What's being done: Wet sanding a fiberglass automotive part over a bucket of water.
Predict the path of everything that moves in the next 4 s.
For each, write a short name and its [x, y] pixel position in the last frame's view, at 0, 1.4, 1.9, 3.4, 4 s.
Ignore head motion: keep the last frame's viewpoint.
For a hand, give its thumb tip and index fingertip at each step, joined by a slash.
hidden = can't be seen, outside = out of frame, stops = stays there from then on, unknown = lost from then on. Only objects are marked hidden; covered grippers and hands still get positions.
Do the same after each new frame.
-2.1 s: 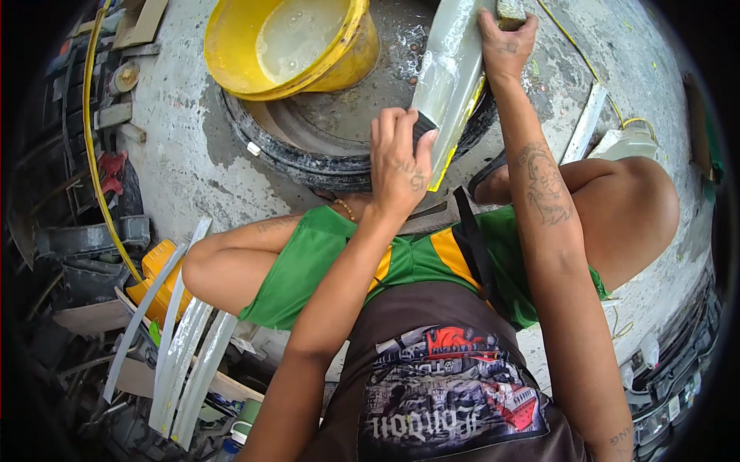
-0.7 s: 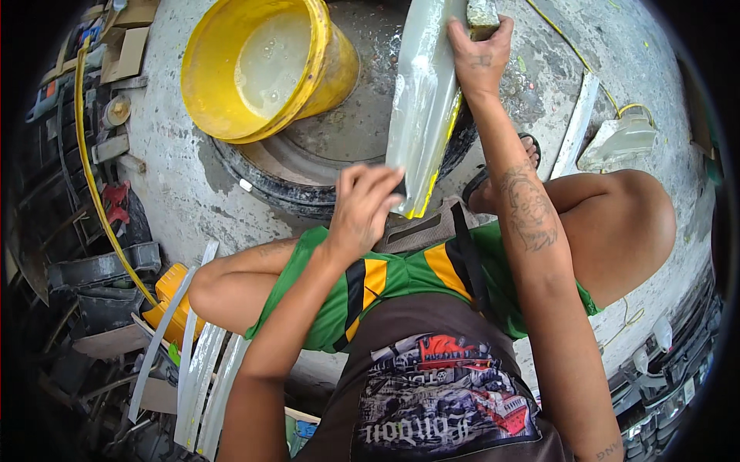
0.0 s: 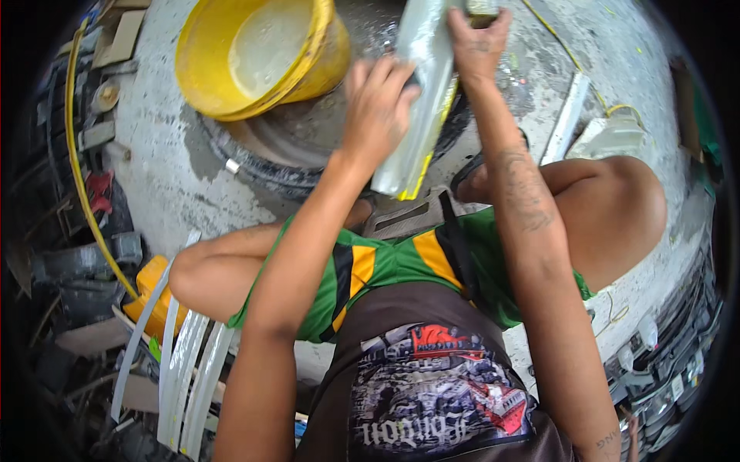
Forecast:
long grey fiberglass part with yellow edge: [430, 58] [431, 20] [431, 41] [409, 22] [440, 25]
black sandpaper-wrapped sanding block: [408, 81] [378, 151] [388, 171] hidden [396, 59]
left hand: [413, 113]/[420, 89] [392, 145]/[385, 125] [402, 161]/[395, 141] [295, 47]/[293, 45] [404, 68]/[390, 43]
right hand: [461, 12]/[500, 9] [440, 12]/[475, 8] [454, 10]/[483, 9] [450, 11]/[485, 12] [455, 9]/[492, 9]

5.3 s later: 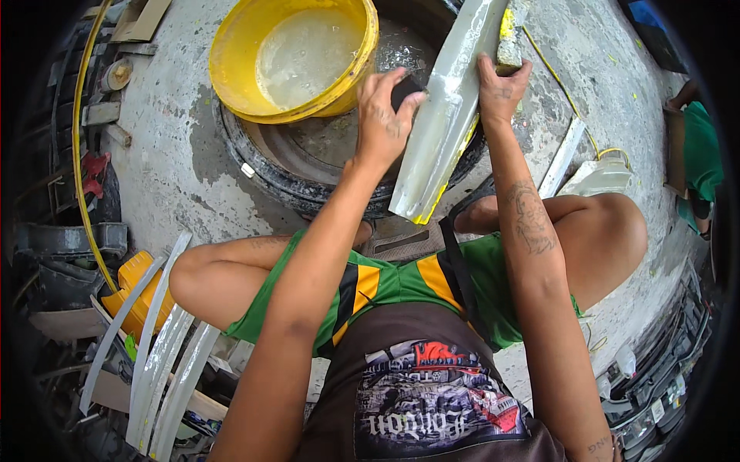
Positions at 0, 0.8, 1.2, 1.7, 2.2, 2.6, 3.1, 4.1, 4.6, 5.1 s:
long grey fiberglass part with yellow edge: [458, 75] [448, 88] [452, 92] [443, 91] [453, 84] [456, 75] [462, 68] [462, 81] [458, 68] [459, 68]
black sandpaper-wrapped sanding block: [406, 92] [400, 201] [374, 184] [406, 159] [406, 200] [418, 165] [451, 82] [415, 153] [420, 143] [412, 133]
left hand: [420, 103]/[405, 82] [411, 201]/[403, 182] [393, 183]/[371, 168] [416, 181]/[397, 165] [421, 194]/[400, 183] [435, 157]/[418, 144] [463, 87]/[445, 73] [429, 146]/[418, 130] [430, 147]/[422, 123] [425, 135]/[417, 116]

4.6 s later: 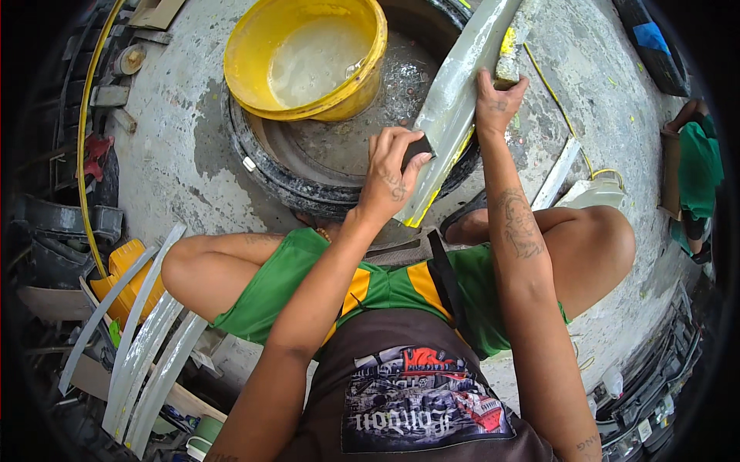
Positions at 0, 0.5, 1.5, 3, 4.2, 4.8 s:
long grey fiberglass part with yellow edge: [458, 83] [458, 83] [458, 93] [452, 96] [449, 107] [449, 99]
black sandpaper-wrapped sanding block: [416, 150] [410, 139] [414, 138] [411, 126] [392, 211] [403, 190]
left hand: [425, 154]/[420, 131] [421, 142]/[415, 124] [419, 137]/[416, 127] [415, 143]/[413, 134] [398, 213]/[398, 189] [405, 199]/[408, 178]

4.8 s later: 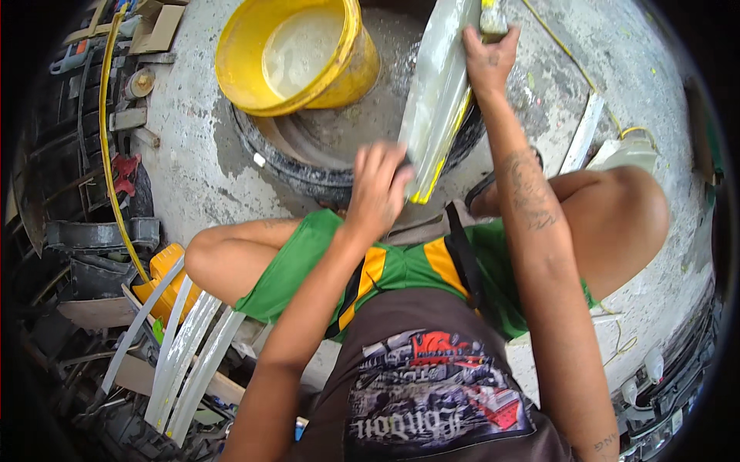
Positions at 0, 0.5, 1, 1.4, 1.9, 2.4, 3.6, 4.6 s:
black sandpaper-wrapped sanding block: [404, 164] [401, 172] [401, 110] [396, 108] [395, 153] [405, 167] [402, 85] [399, 87]
left hand: [407, 173]/[406, 151] [414, 165]/[408, 143] [412, 118]/[405, 103] [407, 115]/[397, 99] [404, 166]/[397, 143] [411, 163]/[408, 141] [413, 99]/[404, 86] [415, 99]/[404, 87]

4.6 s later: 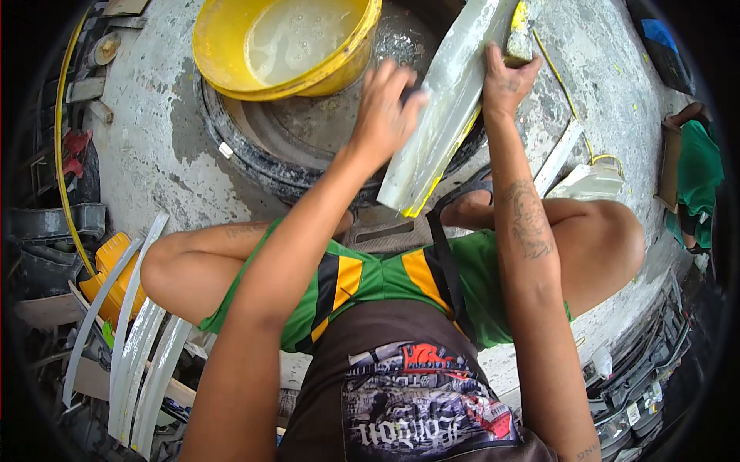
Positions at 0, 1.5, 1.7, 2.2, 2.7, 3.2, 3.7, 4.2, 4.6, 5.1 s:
long grey fiberglass part with yellow edge: [458, 72] [472, 59] [474, 55] [478, 55] [472, 62] [472, 57] [471, 69] stops
black sandpaper-wrapped sanding block: [410, 92] [380, 10] [455, 115] [444, 147] [445, 138] [447, 123] [392, 141] [394, 138] [390, 138] [373, 132]
left hand: [425, 109]/[416, 93] [410, 15]/[393, 1] [462, 122]/[455, 102] [457, 140]/[449, 134] [454, 133]/[451, 121] [453, 130]/[447, 123] [373, 107]/[401, 117] [394, 126]/[407, 128] [365, 125]/[384, 122] [363, 123]/[369, 112]
right hand: [491, 43]/[521, 53] [527, 46]/[516, 54] [522, 42]/[514, 55] [517, 43]/[512, 58] [517, 39]/[512, 55] [519, 36]/[514, 51] [497, 63]/[502, 89] [437, 103]/[445, 90] [425, 133]/[430, 123] [401, 147]/[409, 123]

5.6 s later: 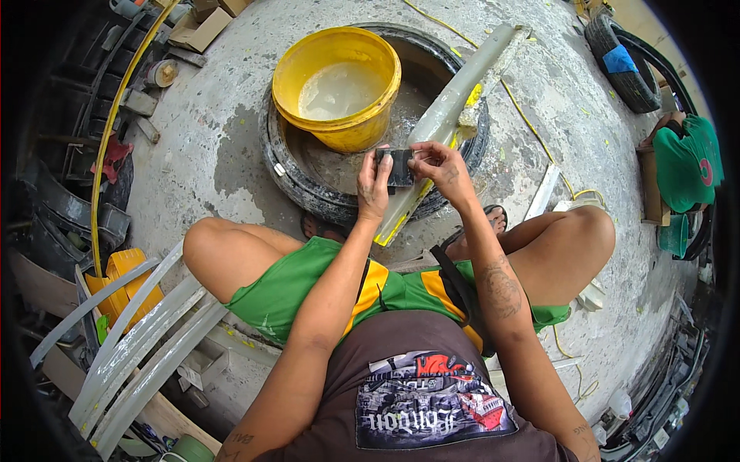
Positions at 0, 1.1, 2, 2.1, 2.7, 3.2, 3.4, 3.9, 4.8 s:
long grey fiberglass part with yellow edge: [445, 115] [450, 123] [435, 123] [436, 122] [429, 125] [432, 128] [430, 126] [427, 130] [422, 136]
black sandpaper-wrapped sanding block: [395, 166] [412, 166] [409, 180] [426, 139] [413, 159] [393, 199] [420, 139] [395, 203] [385, 213]
left hand: [385, 155]/[388, 147] [413, 162]/[406, 148] [417, 185]/[417, 171] [431, 155]/[433, 143] [418, 170]/[421, 158] [403, 195]/[406, 185] [422, 155]/[426, 143] [398, 212]/[396, 195] [392, 213]/[385, 196]
right hand: [413, 164]/[412, 148] [463, 110]/[482, 114] [458, 108]/[475, 116] [461, 103]/[477, 112] [454, 105]/[474, 110] [460, 107]/[480, 107] [457, 102]/[478, 104] [463, 99]/[484, 104] [468, 95]/[482, 98]

